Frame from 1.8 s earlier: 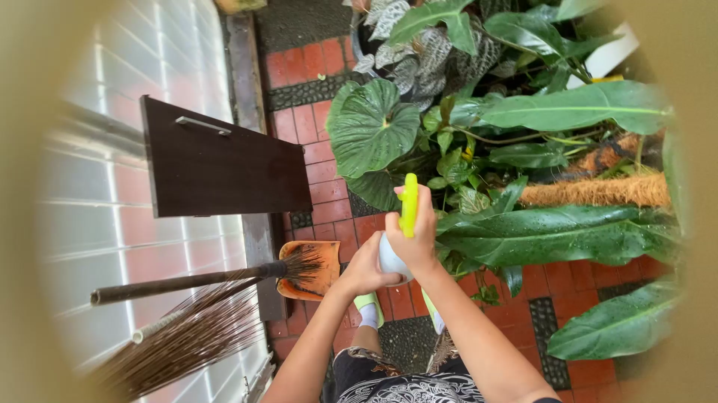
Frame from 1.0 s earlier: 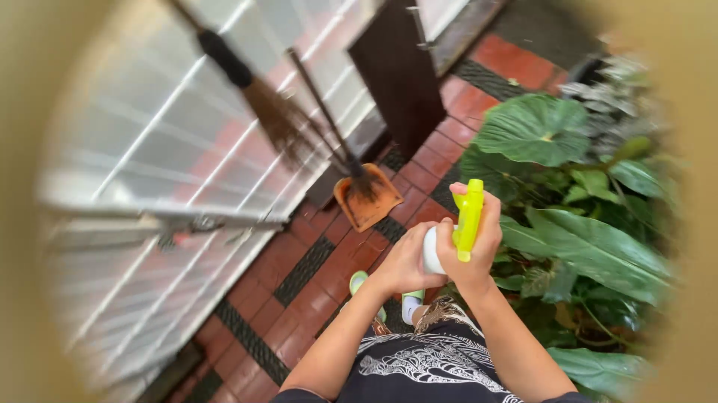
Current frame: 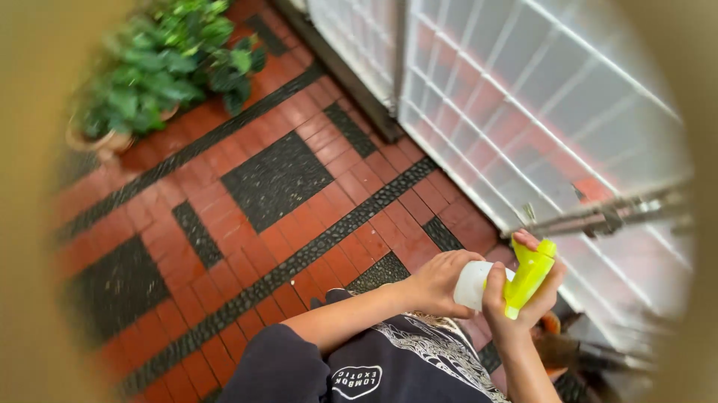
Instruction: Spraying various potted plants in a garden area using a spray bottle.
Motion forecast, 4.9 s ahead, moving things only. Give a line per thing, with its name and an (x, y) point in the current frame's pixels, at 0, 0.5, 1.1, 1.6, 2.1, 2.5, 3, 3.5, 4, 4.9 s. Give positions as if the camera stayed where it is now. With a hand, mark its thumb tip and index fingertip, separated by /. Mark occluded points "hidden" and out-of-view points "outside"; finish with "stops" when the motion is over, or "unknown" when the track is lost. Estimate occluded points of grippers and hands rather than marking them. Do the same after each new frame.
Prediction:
white spray bottle with yellow trigger head: (503, 284) (401, 228) (275, 172) (208, 117) (175, 94) (133, 87) (131, 62) (148, 42) (170, 62) (189, 84)
left hand: (471, 313)/(480, 258) (418, 261)/(392, 219) (303, 207)/(278, 173) (241, 147)/(217, 125) (203, 122)/(187, 107) (156, 119)/(148, 99) (145, 91)/(147, 76) (158, 64)/(162, 56) (169, 83)/(179, 78) (187, 101)/(195, 99)
right hand: (503, 265)/(539, 242) (385, 211)/(389, 184) (248, 152)/(244, 125) (182, 97)/(174, 72) (149, 75)/(141, 54) (110, 66)/(107, 47) (115, 42)/(116, 26) (140, 27)/(142, 12) (164, 45)/(170, 36) (185, 69)/(189, 65)

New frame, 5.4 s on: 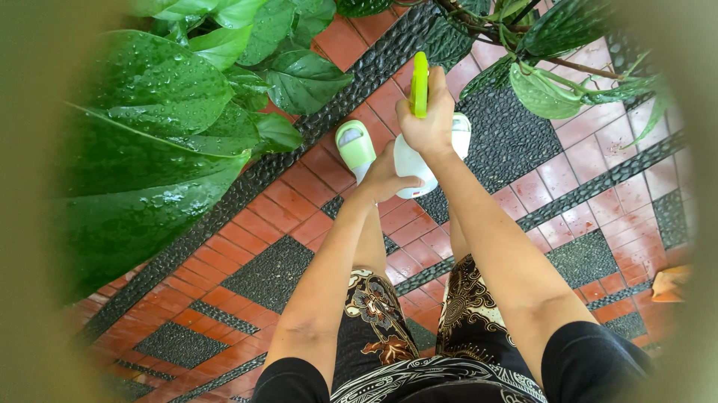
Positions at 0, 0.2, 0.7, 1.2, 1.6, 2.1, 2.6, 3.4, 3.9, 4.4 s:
white spray bottle with yellow trigger head: (417, 135) (419, 135) (408, 130) (413, 141) (411, 159) (372, 77) (361, 63) (423, 223) hidden hidden
left hand: (420, 184)/(406, 142) (422, 183)/(406, 141) (417, 176)/(400, 139) (429, 189)/(406, 139) (454, 209)/(407, 147) (428, 132)/(391, 80) (416, 122)/(381, 66) (477, 260)/(438, 168) outside outside
right hand: (409, 99)/(418, 83) (411, 96)/(422, 84) (396, 92)/(405, 78) (399, 108)/(408, 81) (383, 132)/(385, 95) (317, 24)/outside (301, 5)/outside unknown

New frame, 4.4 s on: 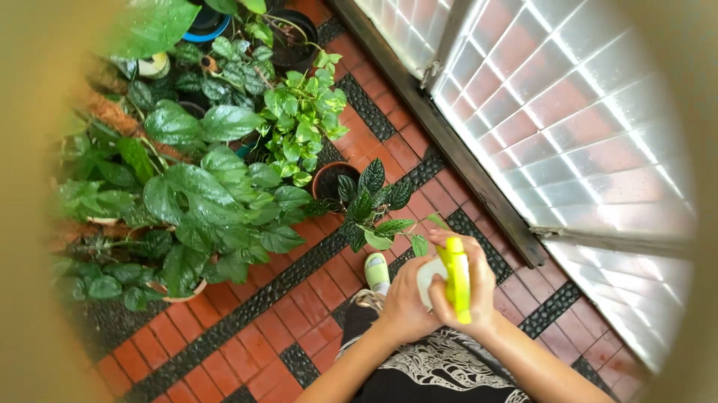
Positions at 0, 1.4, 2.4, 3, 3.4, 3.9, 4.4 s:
white spray bottle with yellow trigger head: (444, 282) (489, 154) (422, 61) (379, 66) (363, 71) (360, 76) (364, 68)
left hand: (451, 306)/(428, 259) (509, 188)/(479, 155) (453, 84)/(425, 70) (408, 85)/(380, 78) (388, 88)/(369, 84) (381, 89)/(364, 86) (387, 82)/(366, 79)
right hand: (442, 272)/(448, 239) (487, 135)/(476, 97) (406, 46)/(396, 25) (363, 51)/(356, 37) (347, 58)/(343, 49) (341, 65)/(339, 59) (347, 56)/(345, 51)

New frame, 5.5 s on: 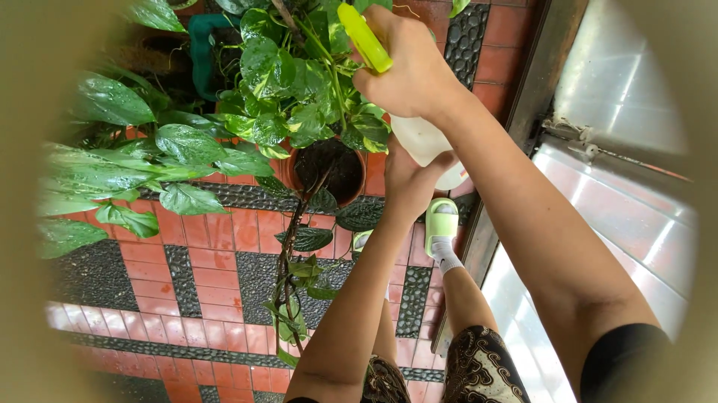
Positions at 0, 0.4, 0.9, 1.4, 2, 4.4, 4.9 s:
white spray bottle with yellow trigger head: (412, 112) (410, 102) (421, 150) (383, 235) (364, 307) outside outside
left hand: (454, 151)/(431, 121) (455, 140)/(434, 111) (477, 199)/(429, 150) (422, 270)/(412, 243) (407, 338)/(384, 287) (354, 58)/outside (315, 47)/outside
right hand: (364, 70)/(365, 44) (366, 60)/(353, 35) (395, 140)/(383, 112) (342, 235)/(339, 202) (312, 327)/(312, 284) outside unknown

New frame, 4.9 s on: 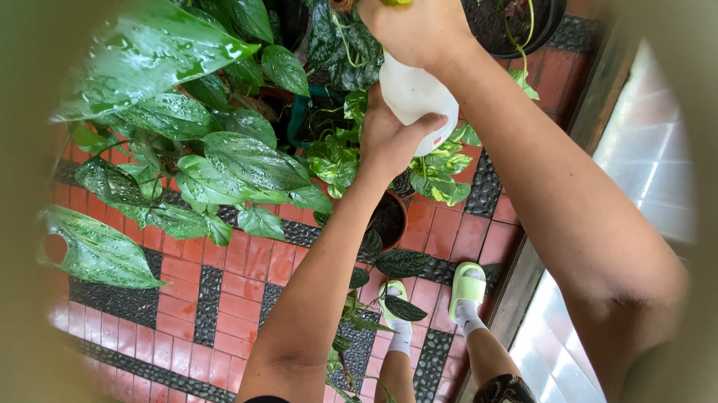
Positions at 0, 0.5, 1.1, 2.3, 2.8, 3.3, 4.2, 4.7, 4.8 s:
white spray bottle with yellow trigger head: (414, 76) (408, 98) (409, 325) (374, 232) (365, 201) (342, 281) outside outside outside
left hand: (442, 117)/(404, 78) (440, 147)/(400, 100) (429, 353)/(402, 281) (409, 269)/(379, 231) (395, 232)/(371, 205) (371, 317)/(355, 267) outside outside outside

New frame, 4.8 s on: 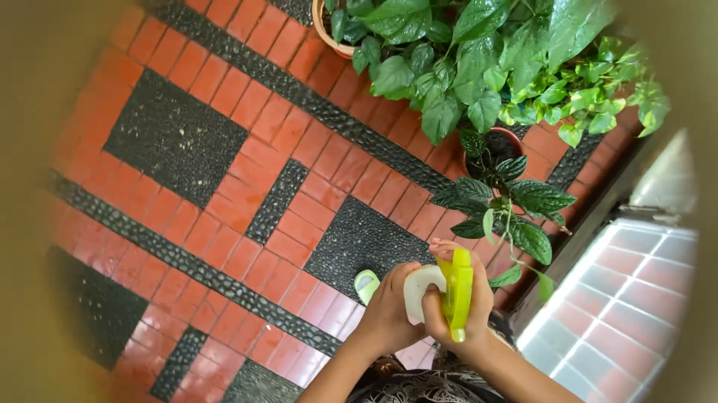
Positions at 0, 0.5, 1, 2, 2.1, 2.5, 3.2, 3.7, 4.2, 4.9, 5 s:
white spray bottle with yellow trigger head: (440, 293) (405, 210) (375, 130) (362, 51) (362, 50) (335, 33) (323, 48) (336, 53) (345, 51) (288, 53) (285, 54)
left hand: (434, 323)/(416, 263) (402, 252)/(391, 199) (365, 186)/(363, 136) (334, 92)/(350, 66) (334, 86)/(350, 64) (307, 65)/(327, 51) (299, 68)/(314, 64) (309, 68)/(324, 68) (317, 69)/(331, 66) (278, 87)/(287, 76) (276, 86)/(284, 76)
right hand: (437, 285)/(447, 252) (402, 193)/(415, 153) (373, 100)/(384, 67) (373, 20)/(387, 6) (373, 19)/(384, 10) (348, 3)/outside (339, 23)/(347, 22) (351, 31)/(358, 30) (358, 32)/(366, 25) (288, 25)/(299, 16) (285, 28)/(295, 21)

